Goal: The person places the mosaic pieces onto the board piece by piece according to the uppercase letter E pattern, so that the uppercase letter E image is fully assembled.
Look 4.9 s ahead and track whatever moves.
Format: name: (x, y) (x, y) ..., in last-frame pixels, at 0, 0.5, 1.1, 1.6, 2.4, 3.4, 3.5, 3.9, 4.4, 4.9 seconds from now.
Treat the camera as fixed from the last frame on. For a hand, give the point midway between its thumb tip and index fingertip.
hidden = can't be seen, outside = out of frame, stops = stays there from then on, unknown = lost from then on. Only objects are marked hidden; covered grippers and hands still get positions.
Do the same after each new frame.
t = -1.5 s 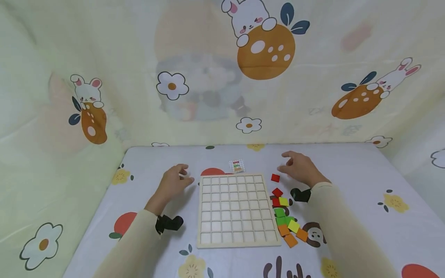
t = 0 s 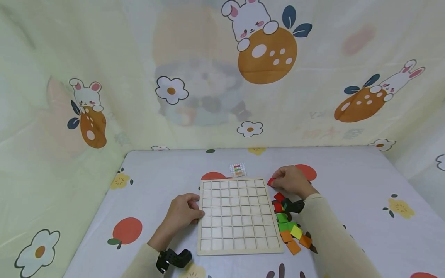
red square tile: (271, 182) (272, 183) (275, 184) (257, 186) (244, 191) stops
right hand: (277, 181) (275, 183) (278, 185) (262, 188) (251, 191) (250, 192) (250, 192) (254, 182) (283, 192) (284, 197)

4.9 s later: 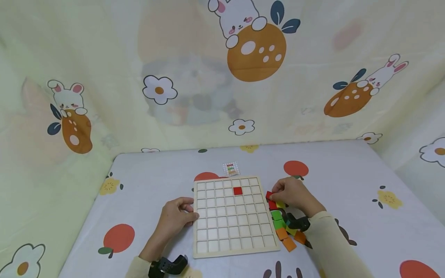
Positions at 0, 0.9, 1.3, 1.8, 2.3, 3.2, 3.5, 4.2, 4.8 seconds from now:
red square tile: (270, 195) (266, 187) (267, 188) (251, 184) (234, 189) (229, 191) stops
right hand: (277, 194) (270, 186) (272, 187) (256, 185) (241, 189) (236, 191) (235, 188) (274, 194) (280, 202)

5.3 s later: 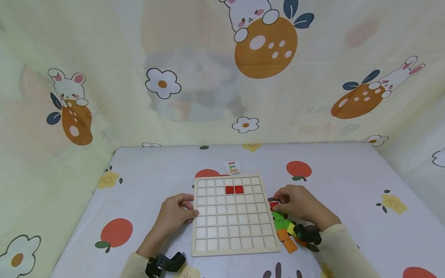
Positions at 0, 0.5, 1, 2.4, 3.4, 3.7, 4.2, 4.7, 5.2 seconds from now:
red square tile: (274, 205) (275, 200) (273, 202) (232, 189) (221, 190) stops
right hand: (278, 203) (279, 199) (278, 196) (239, 191) (229, 191) (228, 191) (228, 190) (226, 186) (244, 178)

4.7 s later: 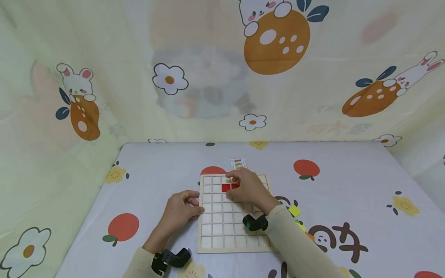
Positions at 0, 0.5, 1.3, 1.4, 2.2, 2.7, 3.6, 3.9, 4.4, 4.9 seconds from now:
yellow square tile: (294, 211) (294, 211) (294, 211) (294, 211) (293, 208) (291, 205) (282, 198) (279, 195) (245, 195) (230, 197)
right hand: (232, 184) (250, 176) (298, 200) (299, 205) (296, 209) (295, 207) (287, 198) (283, 197) (252, 196) (238, 198)

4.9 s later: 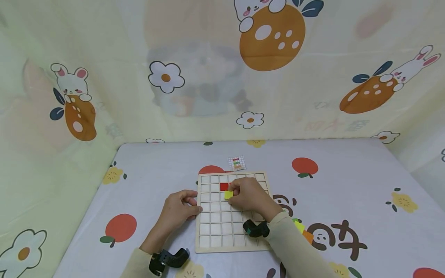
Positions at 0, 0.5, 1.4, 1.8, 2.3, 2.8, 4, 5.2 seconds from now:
green square tile: (283, 214) (283, 214) (283, 214) (283, 214) (283, 214) (283, 214) (280, 211) (237, 201)
right hand: (236, 197) (234, 196) (232, 195) (240, 185) (276, 188) (288, 212) (285, 207) (244, 202)

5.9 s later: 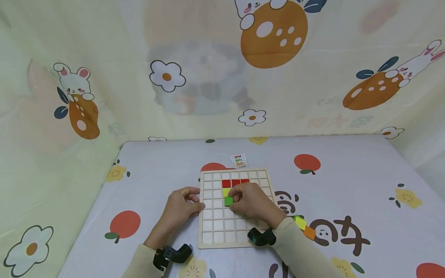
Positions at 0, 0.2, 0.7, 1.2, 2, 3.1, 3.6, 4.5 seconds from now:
yellow square tile: (300, 223) (300, 223) (300, 223) (300, 223) hidden (300, 223) (286, 215) (235, 211)
right hand: (237, 202) (236, 202) (235, 203) (236, 201) (284, 201) (302, 221) (288, 213) (243, 209)

